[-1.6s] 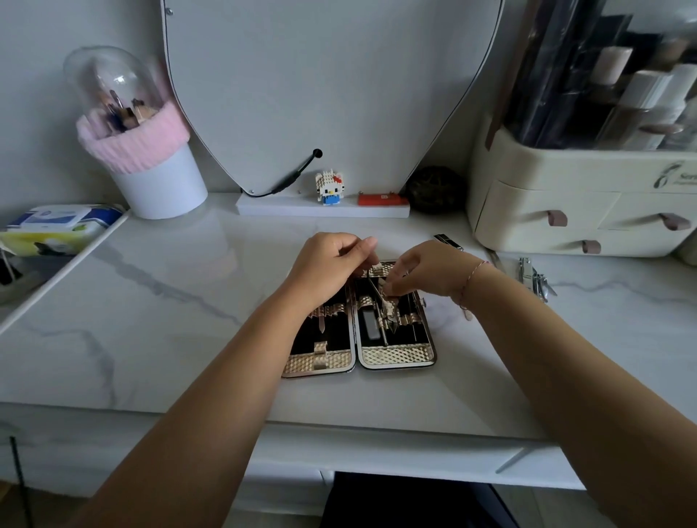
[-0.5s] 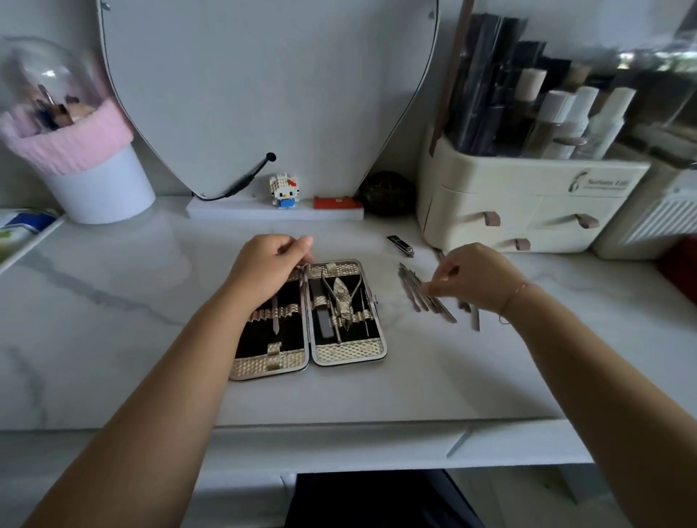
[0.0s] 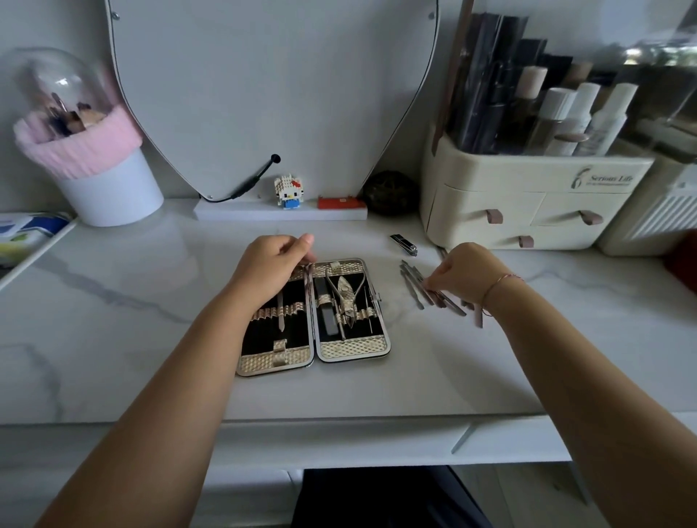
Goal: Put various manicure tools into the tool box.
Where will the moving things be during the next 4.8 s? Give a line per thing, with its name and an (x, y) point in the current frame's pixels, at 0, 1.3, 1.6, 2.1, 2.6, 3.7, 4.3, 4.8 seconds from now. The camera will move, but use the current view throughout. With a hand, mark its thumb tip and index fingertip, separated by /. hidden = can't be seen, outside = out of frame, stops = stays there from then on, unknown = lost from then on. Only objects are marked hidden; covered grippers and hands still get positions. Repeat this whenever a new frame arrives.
thin metal loop-ended needle: (421, 286) (284, 281) (290, 282) (291, 285) (287, 297) (288, 303) (289, 306) (287, 309)
left hand: (311, 233)/(318, 258) (262, 269)/(266, 264) stops
right hand: (432, 284)/(443, 293) (283, 252)/(285, 244) (289, 258)/(291, 249) (288, 263)/(288, 257) (284, 262)/(274, 262) (299, 266)/(277, 278) (301, 265)/(280, 276) (322, 249)/(305, 244)

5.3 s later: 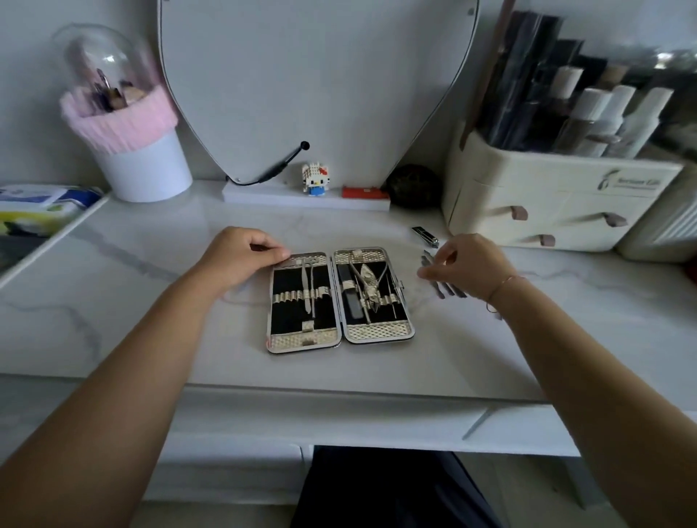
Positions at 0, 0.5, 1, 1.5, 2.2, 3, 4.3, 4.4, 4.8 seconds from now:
small metal cuticle pusher: (435, 282) (438, 273) (431, 257) (299, 264) (293, 289) stops
flat metal manicure stick: hidden hidden hidden (451, 275) (451, 275) (451, 275) (384, 252) (343, 239) (285, 265)
right hand: (417, 268)/(432, 274) (435, 265)/(453, 278) (420, 250)/(423, 259) (297, 243)/(300, 238) (289, 264)/(283, 262) (429, 274)/(437, 273) (377, 244)/(376, 247) (337, 231)/(335, 234) (281, 249)/(281, 237)

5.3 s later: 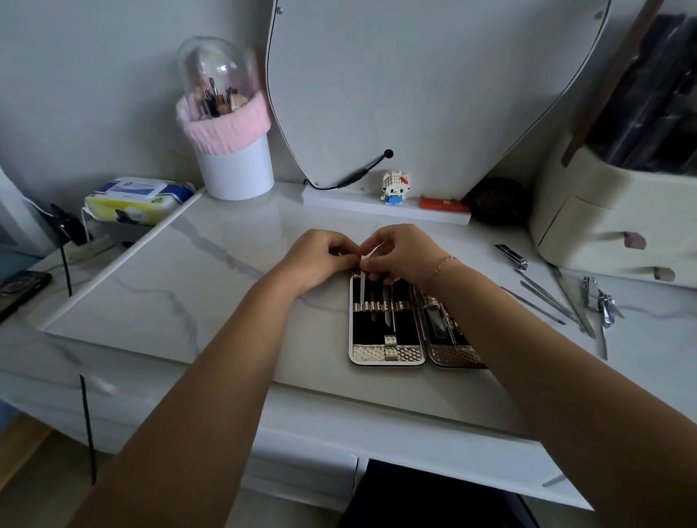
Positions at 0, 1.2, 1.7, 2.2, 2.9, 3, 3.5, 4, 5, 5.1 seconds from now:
flat metal manicure stick: (363, 283) (362, 305) stops
slim metal cuticle knife: (548, 302) (548, 302) (548, 302) (542, 299) (360, 271) (359, 276) (359, 277) (358, 289) (355, 304) (355, 304)
left hand: (359, 258)/(364, 255) (362, 258)/(368, 258) (363, 264)/(370, 260) (363, 263)/(369, 259) (360, 255)/(364, 252) (360, 255)/(360, 250) (355, 258)/(346, 243) (357, 257)/(352, 247) stops
right hand: (362, 264)/(361, 255) (390, 257)/(370, 248) (526, 297)/(532, 296) (532, 295)/(540, 307) (359, 256)/(359, 234) (357, 257)/(355, 242) (358, 261)/(357, 251) (373, 260)/(355, 258) (378, 269)/(354, 275) (378, 270)/(354, 275)

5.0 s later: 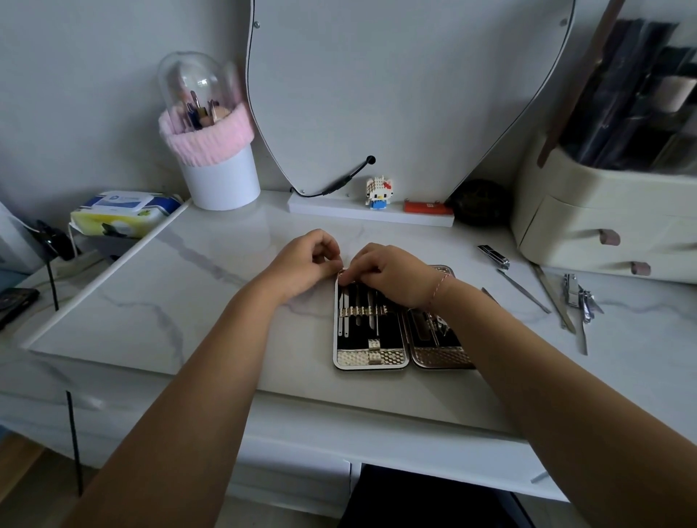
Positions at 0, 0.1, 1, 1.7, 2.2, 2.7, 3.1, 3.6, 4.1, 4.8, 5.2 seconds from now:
flat narrow metal scraper: (490, 296) (490, 296) (505, 310) (505, 309) (506, 313) (518, 318) (518, 319) (521, 320) (520, 337) (537, 448) (533, 417)
left hand: (340, 264)/(337, 254) (340, 265)/(338, 255) (347, 267)/(353, 264) stops
right hand: (362, 273)/(339, 280) (362, 275)/(339, 281) (500, 306)/(500, 311) (507, 300)/(499, 305) (511, 300)/(503, 306) (513, 309)/(510, 316) (515, 311)/(512, 315) (524, 309)/(525, 315) (550, 357)/(529, 343) (542, 434)/(533, 413) (539, 407)/(530, 404)

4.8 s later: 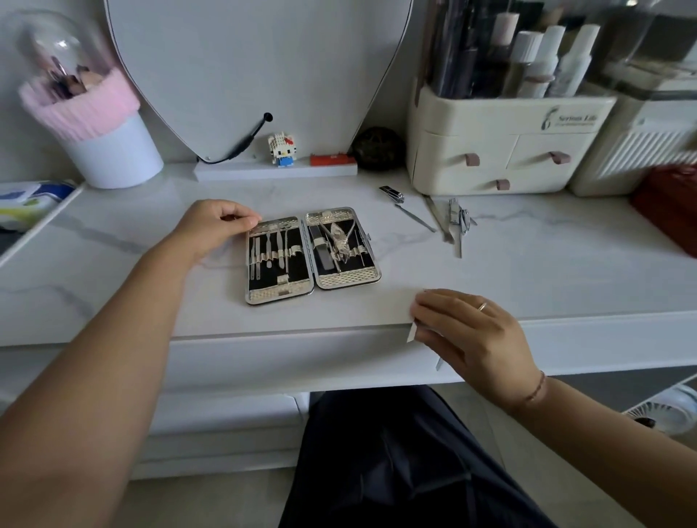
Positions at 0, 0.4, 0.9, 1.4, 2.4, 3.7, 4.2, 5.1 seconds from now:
flat narrow metal scraper: (414, 328) (409, 304) (324, 216) (264, 229) (262, 249) (266, 262) stops
slender metal ear pick: (415, 218) (415, 218) (415, 218) (415, 218) hidden (401, 270) (417, 311) (308, 201)
right hand: (420, 319)/(416, 307) (414, 298)/(411, 299) (319, 205)/(323, 193) (264, 205)/(260, 200) (256, 230)/(254, 231) (394, 298)/(396, 273) (439, 323)/(423, 303) (307, 209)/(305, 196)

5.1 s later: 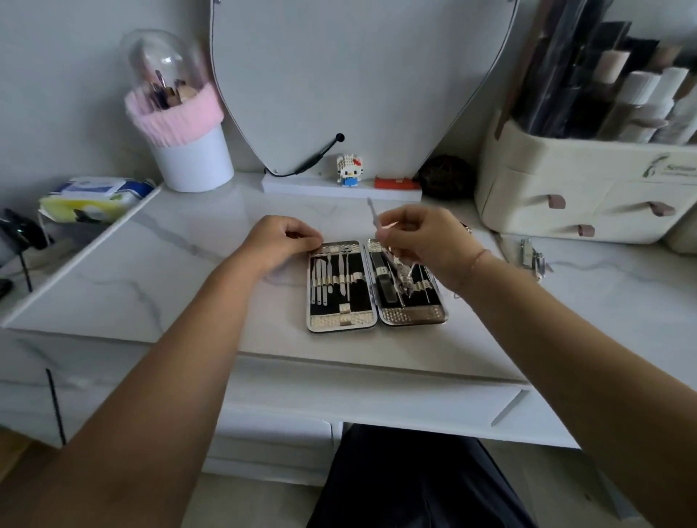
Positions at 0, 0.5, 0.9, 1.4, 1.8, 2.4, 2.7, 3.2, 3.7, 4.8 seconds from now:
open manicure case: (370, 284) (376, 287) (376, 287) (375, 287) (376, 288) (376, 287) (375, 288) (373, 286) (375, 287) (406, 292)
slender metal ear pick: (379, 229) (333, 236) (330, 243) (331, 261) (334, 274) (334, 278) (335, 279) (353, 284) stops
long flat metal tweezers: (508, 259) (508, 259) (508, 259) (508, 259) (508, 259) (508, 259) (508, 259) (508, 259) (511, 259) (492, 256)
left hand: (320, 243)/(323, 237) (320, 241)/(324, 237) (321, 242)/(323, 237) (322, 241)/(323, 238) (321, 241)/(323, 236) (321, 242)/(323, 238) (321, 242)/(323, 238) (322, 242)/(323, 237) (335, 245)/(330, 240) (366, 248)/(362, 244)
right hand: (377, 237)/(375, 223) (333, 244)/(325, 211) (330, 240)/(324, 222) (329, 243)/(324, 237) (344, 246)/(329, 247) (346, 249)/(334, 248) (343, 249)/(337, 246) (362, 235)/(361, 223) (506, 258)/(515, 251) (493, 252)/(486, 206)

